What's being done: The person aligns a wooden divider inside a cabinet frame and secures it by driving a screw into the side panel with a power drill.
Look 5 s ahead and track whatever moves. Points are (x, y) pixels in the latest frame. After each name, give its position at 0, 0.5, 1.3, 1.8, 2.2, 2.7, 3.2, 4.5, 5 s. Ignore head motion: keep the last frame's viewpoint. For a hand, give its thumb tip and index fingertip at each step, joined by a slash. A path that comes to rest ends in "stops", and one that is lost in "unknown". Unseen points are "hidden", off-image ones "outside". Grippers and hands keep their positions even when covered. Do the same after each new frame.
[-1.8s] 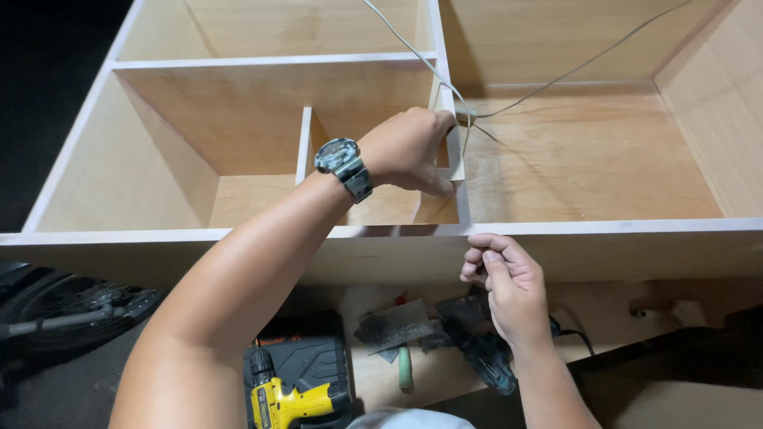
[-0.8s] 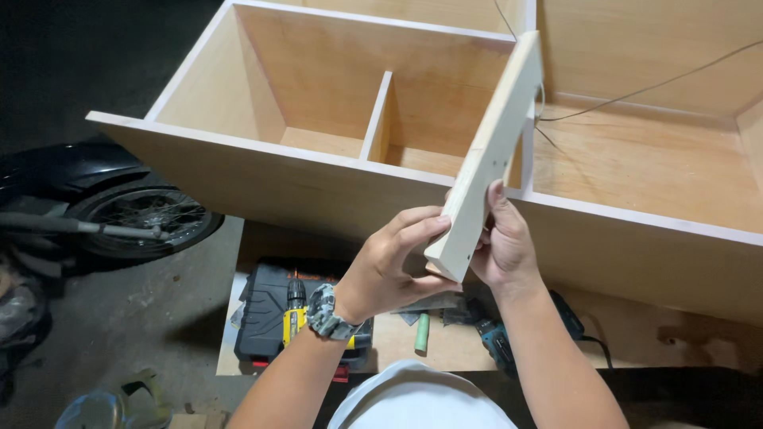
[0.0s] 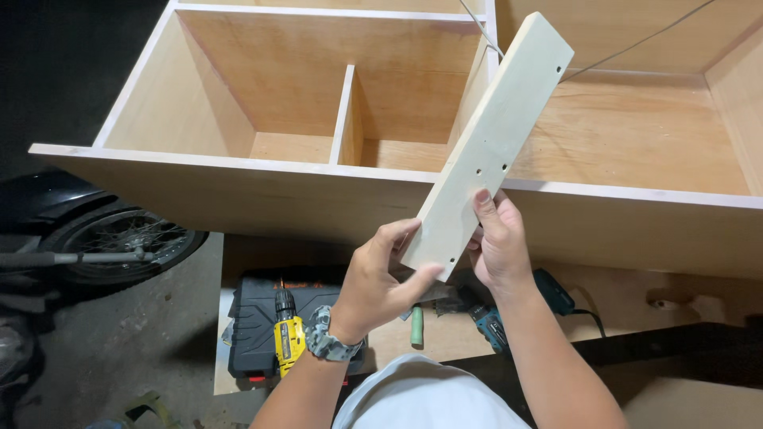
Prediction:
wooden divider board with attached strip: (491, 143) (506, 135) (417, 59) (415, 77) (419, 84) (422, 92) (423, 90) (423, 88) (420, 81)
left hand: (439, 274)/(418, 226) (431, 261)/(429, 237) (417, 82)/(437, 99) (416, 64)/(411, 85) (416, 78)/(411, 95) (419, 78)/(411, 93) (421, 92)/(410, 108) (415, 129)/(410, 143) (412, 129)/(406, 140)
right hand: (479, 189)/(470, 196) (486, 204)/(481, 198) (423, 119)/(423, 100) (413, 157)/(426, 119) (433, 175)/(426, 140) (424, 176)/(414, 145) (430, 175)/(419, 148) (432, 171)/(423, 156) (430, 170)/(422, 158)

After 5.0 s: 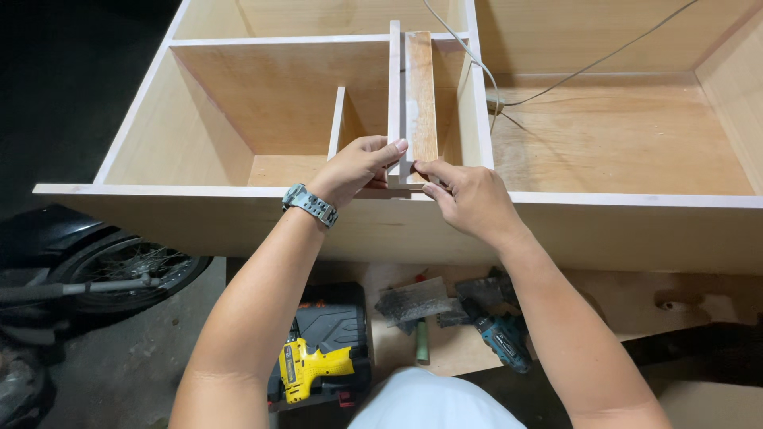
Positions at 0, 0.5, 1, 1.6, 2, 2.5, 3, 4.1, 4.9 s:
left hand: (407, 150)/(402, 159) (403, 150)/(399, 158) (406, 154)/(402, 160) (403, 157)/(399, 163) (401, 165)/(398, 165) (404, 163)/(399, 161) (404, 161)/(398, 159) stops
right hand: (426, 190)/(418, 180) (426, 192)/(415, 175) (425, 193)/(413, 180) (427, 73)/(423, 77) (426, 20)/(419, 40) (422, 15)/(411, 43) (413, 15)/(412, 32) (397, 33)/(403, 44) (403, 36)/(411, 48)

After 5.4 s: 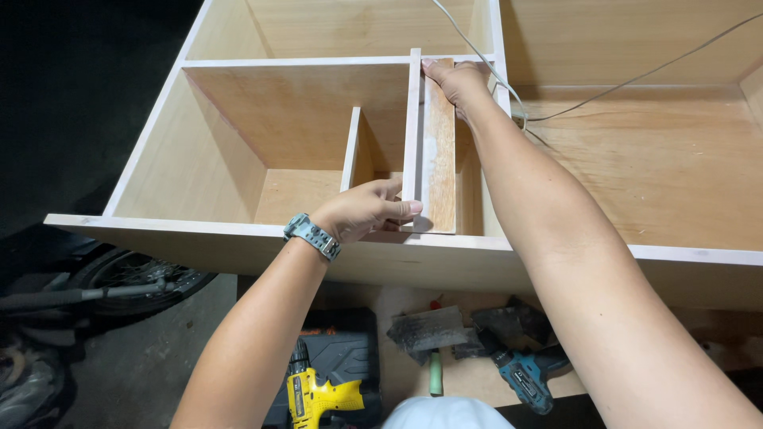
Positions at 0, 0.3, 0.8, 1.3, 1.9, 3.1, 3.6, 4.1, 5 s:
left hand: (423, 214)/(422, 204) (425, 214)/(411, 213) (433, 216)/(423, 192) (428, 213)/(422, 216) (426, 217)/(405, 195) (423, 226)/(403, 201) (427, 229)/(410, 224) (433, 181)/(414, 193) (423, 185)/(415, 200)
right hand: (414, 61)/(427, 72) (414, 63)/(419, 69) (419, 62)/(424, 74) (417, 63)/(420, 76) (413, 64)/(431, 73) (416, 59)/(443, 76) (422, 83)/(457, 78) (331, 28)/(347, 23) (350, 4)/outside

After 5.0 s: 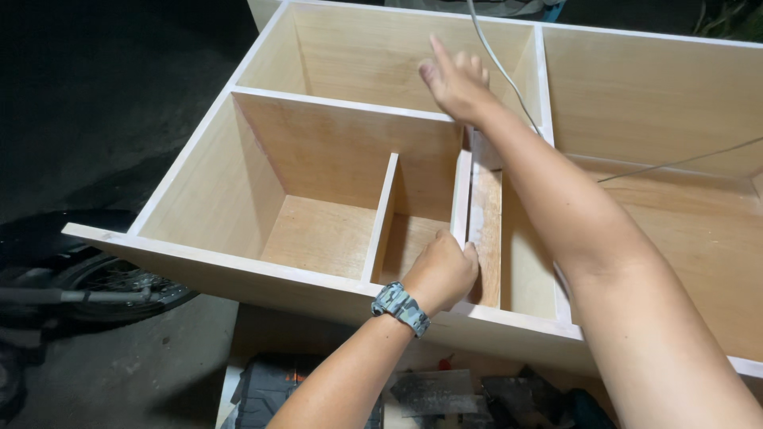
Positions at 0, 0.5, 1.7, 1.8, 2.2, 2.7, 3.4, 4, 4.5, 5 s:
wooden divider board with attached strip: (478, 209) (486, 192) (479, 211) (480, 212) (475, 210) (475, 210) (509, 219) (496, 216) (482, 210) (484, 211)
left hand: (469, 249)/(454, 260) (478, 265)/(463, 280) (495, 151)/(477, 159) (501, 170)/(474, 188) (489, 187)/(488, 191) (457, 153)/(436, 171) (528, 208)/(487, 158) (512, 212)/(465, 161) (496, 197)/(459, 201) (492, 154)/(472, 170)
right hand: (419, 65)/(431, 36) (401, 219)/(401, 209) (635, 281)/(612, 277) (650, 278)/(618, 279) (597, 288)/(588, 286) (600, 290)/(598, 282) (604, 287)/(604, 283) (608, 286)/(608, 282) stops

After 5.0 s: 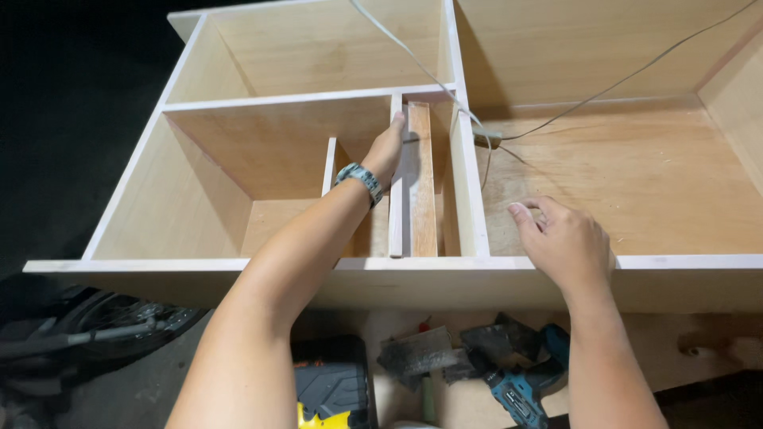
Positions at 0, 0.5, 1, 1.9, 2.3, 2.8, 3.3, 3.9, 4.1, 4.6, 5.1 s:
wooden divider board with attached strip: (412, 175) (410, 176) (410, 174) (441, 173) (440, 172) (441, 172) (440, 170) (438, 184) (437, 182) (438, 188) (437, 174)
left hand: (403, 119)/(400, 140) (428, 171)/(411, 175) (410, 156)/(406, 175) (453, 163)/(438, 162) (453, 167)/(444, 163) (452, 165)/(446, 162) (459, 222)/(441, 218) (461, 224)/(442, 229) (462, 222)/(444, 228) (462, 230)/(444, 233) (461, 219)/(435, 224)
right hand: (519, 217)/(525, 213) (515, 216)/(522, 213) (517, 217)/(522, 214) (516, 214)/(523, 217) (520, 214)/(525, 216) (516, 217)/(521, 216) (470, 167)/(470, 170) (339, 116)/(352, 117) (359, 131)/(378, 143) (332, 121)/(345, 119) (361, 64)/(369, 76)

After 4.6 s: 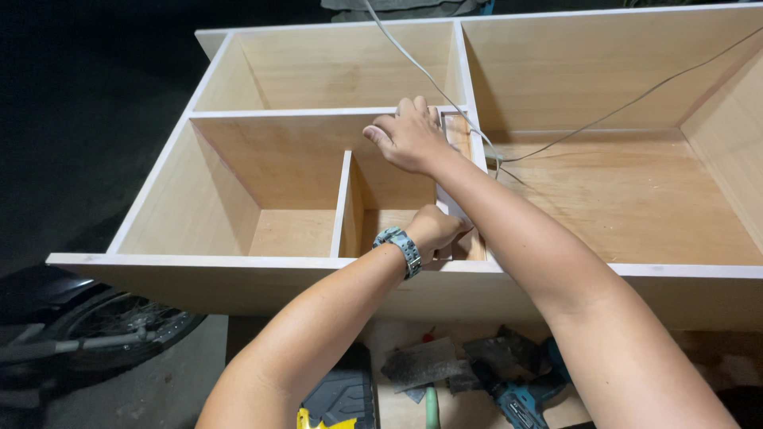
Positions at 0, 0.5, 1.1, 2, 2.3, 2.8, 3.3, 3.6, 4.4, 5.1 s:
wooden divider board with attached strip: (455, 200) (455, 187) (453, 186) (454, 172) (460, 167) (461, 169) (455, 184) stops
left hand: (475, 240)/(456, 244) (477, 229)/(450, 234) (472, 230)/(448, 236) (416, 181)/(448, 210) (417, 183)/(446, 205) (409, 196)/(446, 223) (471, 258)/(453, 255) (466, 268)/(453, 259) (470, 244)/(459, 241) (462, 266)/(442, 248)
right hand: (360, 134)/(369, 133) (390, 83)/(392, 95) (395, 42)/(387, 43) (395, 215)/(406, 214) (401, 190)/(410, 192) (404, 181)/(413, 184) (473, 237)/(478, 232) (478, 245)/(490, 209) (476, 247)/(499, 217) (484, 236)/(495, 214)

